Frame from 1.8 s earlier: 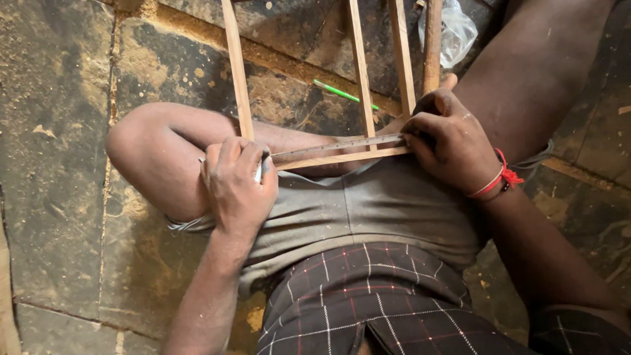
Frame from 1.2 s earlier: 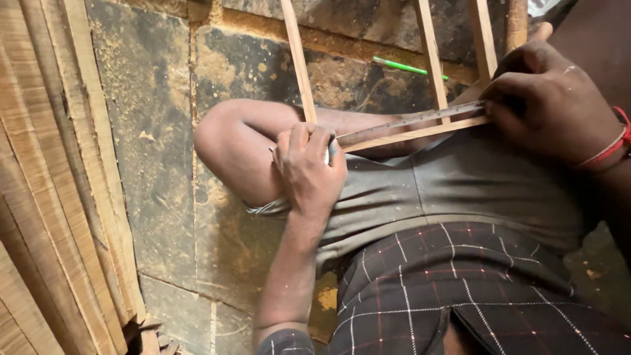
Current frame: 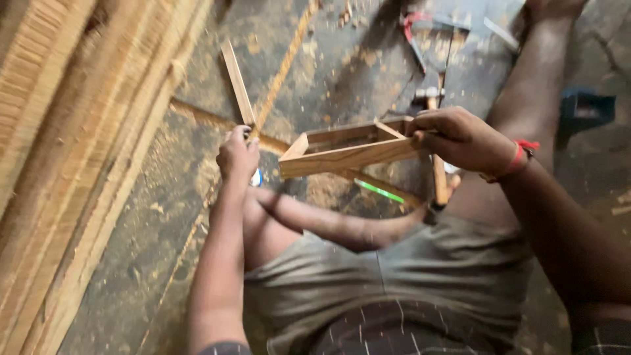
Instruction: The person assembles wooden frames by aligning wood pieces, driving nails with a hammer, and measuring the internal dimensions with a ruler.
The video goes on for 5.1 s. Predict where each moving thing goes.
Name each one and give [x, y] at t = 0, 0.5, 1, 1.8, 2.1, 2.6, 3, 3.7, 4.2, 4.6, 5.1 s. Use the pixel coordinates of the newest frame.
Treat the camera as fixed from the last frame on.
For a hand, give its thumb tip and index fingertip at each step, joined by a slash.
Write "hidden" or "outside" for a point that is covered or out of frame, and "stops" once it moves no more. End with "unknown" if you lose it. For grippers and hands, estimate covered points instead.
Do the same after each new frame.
wooden frame with divider: [353, 146] [372, 160] [337, 155] [363, 158] [353, 152] [348, 158] [348, 159] [360, 149] stops
wooden-handled hammer: [437, 158] [437, 158] [437, 158] [437, 158] [437, 158] [437, 158] [457, 183] [482, 140] [465, 153] [467, 149] [462, 157]
left hand: [258, 143]/[248, 131] outside [413, 177]/[431, 174] [393, 120]/[396, 113] [381, 118]/[380, 112] [374, 118]/[376, 111] [378, 117]/[379, 111] [390, 115]/[381, 83] [389, 115]/[374, 82] [388, 114]/[376, 80] [385, 114]/[373, 91]
right hand: [416, 143]/[413, 140] [419, 123]/[420, 119] [418, 106]/[417, 109] [409, 158]/[415, 140] [400, 158]/[405, 143] [426, 179]/[435, 160] [448, 196]/[457, 182] [522, 198]/[523, 151] [509, 197]/[495, 153] stops

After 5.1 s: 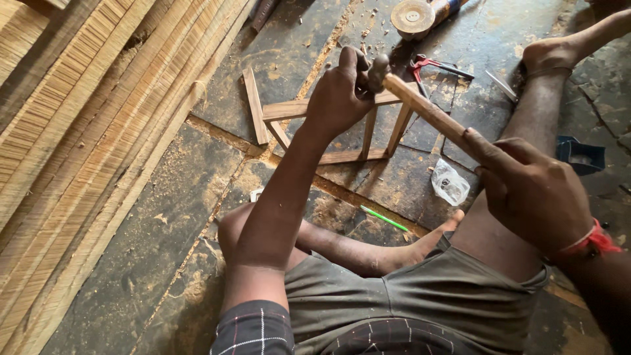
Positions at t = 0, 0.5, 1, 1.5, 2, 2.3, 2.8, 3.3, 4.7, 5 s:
wooden-handled hammer: [444, 123] [448, 109] [434, 109] [415, 143] [420, 142] [418, 138] [409, 118] [379, 145] [363, 156] [374, 133]
left hand: [371, 92]/[361, 67] [363, 89]/[366, 47] [349, 77]/[365, 33] [369, 93]/[372, 75] [364, 90]/[371, 82] [365, 89]/[373, 68] [345, 74]/[357, 44] [359, 78]/[355, 40] [349, 80]/[352, 50] [349, 76]/[358, 68]
right hand: [488, 169]/[473, 126] [488, 163]/[479, 120] [484, 164]/[477, 125] [458, 180]/[463, 144] [452, 186]/[457, 152] [464, 177]/[466, 141] [474, 164]/[469, 127] [463, 166]/[455, 130] [457, 168]/[451, 137] [467, 163]/[456, 130]

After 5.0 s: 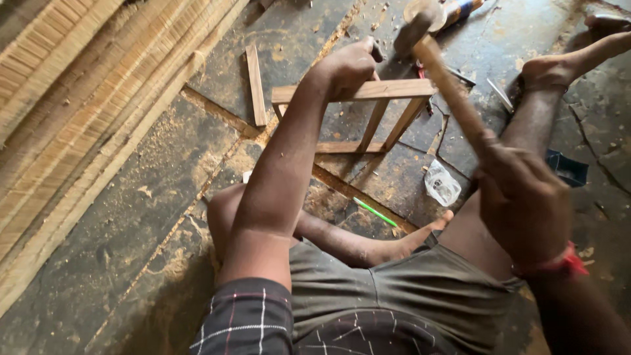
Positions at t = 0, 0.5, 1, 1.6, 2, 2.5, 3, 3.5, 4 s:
wooden frame with divider: [351, 117] [346, 119] [346, 116] [356, 115] [353, 122] [346, 111] [351, 106] [340, 111] [341, 109]
wooden-handled hammer: [459, 106] [437, 132] [463, 102] [451, 112] [449, 121] [454, 125] [448, 186] [417, 195] [423, 190]
left hand: [366, 71]/[376, 64] [367, 70]/[381, 78] [360, 62]/[371, 62] [364, 55]/[368, 43] [365, 53]/[364, 42] [363, 40]/[364, 24] [405, 92]/[395, 70] [377, 93]/[386, 69] [373, 99]/[386, 62]
right hand: [480, 170]/[476, 136] [463, 177]/[459, 142] [474, 162]/[476, 126] [473, 166]/[463, 130] [474, 171]/[472, 132] [475, 183]/[484, 147] [455, 220]/[454, 205] [425, 209]/[422, 200] [427, 206]/[425, 194]

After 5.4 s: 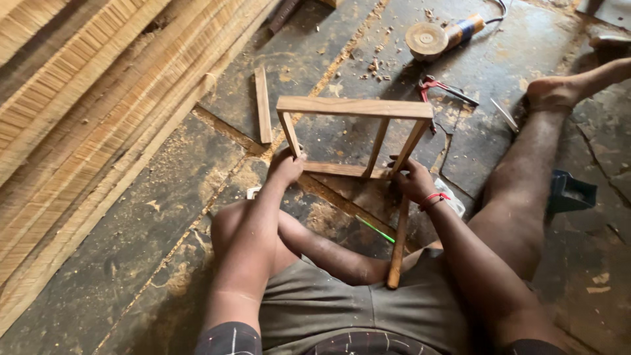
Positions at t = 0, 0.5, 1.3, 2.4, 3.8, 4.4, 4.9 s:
wooden frame with divider: [350, 137] [355, 121] [351, 133] [346, 146] [368, 134] [373, 128] [374, 130]
wooden-handled hammer: [401, 232] [401, 232] [401, 232] [401, 232] [429, 218] [434, 210] [434, 210]
left hand: [302, 157]/[301, 155] [310, 158]/[304, 165] [395, 185]/[411, 202] [326, 143]/[325, 138] [351, 134]/[345, 122] [354, 147]/[340, 119] [350, 150]/[348, 140]
right hand: [394, 174]/[392, 158] [422, 151]/[414, 142] [351, 116]/[348, 77] [381, 152]/[378, 136] [424, 215]/[429, 195] [404, 194]/[414, 173] [401, 199]/[407, 183]

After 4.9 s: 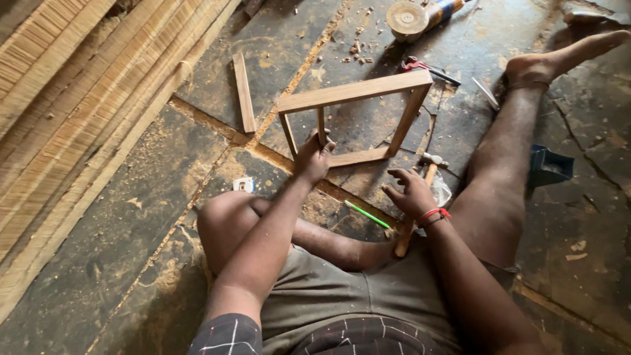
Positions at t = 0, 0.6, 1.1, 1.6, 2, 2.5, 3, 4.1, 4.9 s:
wooden frame with divider: [353, 120] [334, 135] [332, 138] [331, 139] [332, 147] stops
white tape measure: [243, 184] [243, 184] [243, 184] [243, 184] [249, 189] [266, 176] [289, 164] [289, 148] [268, 138]
green pen: [369, 215] [369, 215] [369, 215] [369, 215] [358, 207] [355, 210] [366, 182] [313, 140] [313, 118]
left hand: [331, 142]/[328, 132] [322, 143]/[313, 149] [320, 153]/[307, 146] [315, 154]/[304, 140] [256, 193]/[242, 179] [271, 186]/[257, 170] [296, 168]/[288, 152] [292, 152]/[290, 142] [267, 135]/[269, 134]
right hand: [385, 188]/[390, 172] [383, 188]/[386, 171] [383, 188]/[384, 171] [394, 188]/[397, 185] [368, 211]/[369, 211] [364, 214]/[369, 210] [361, 188]/[362, 186] [300, 147]/[299, 140] [304, 124]/[302, 117]

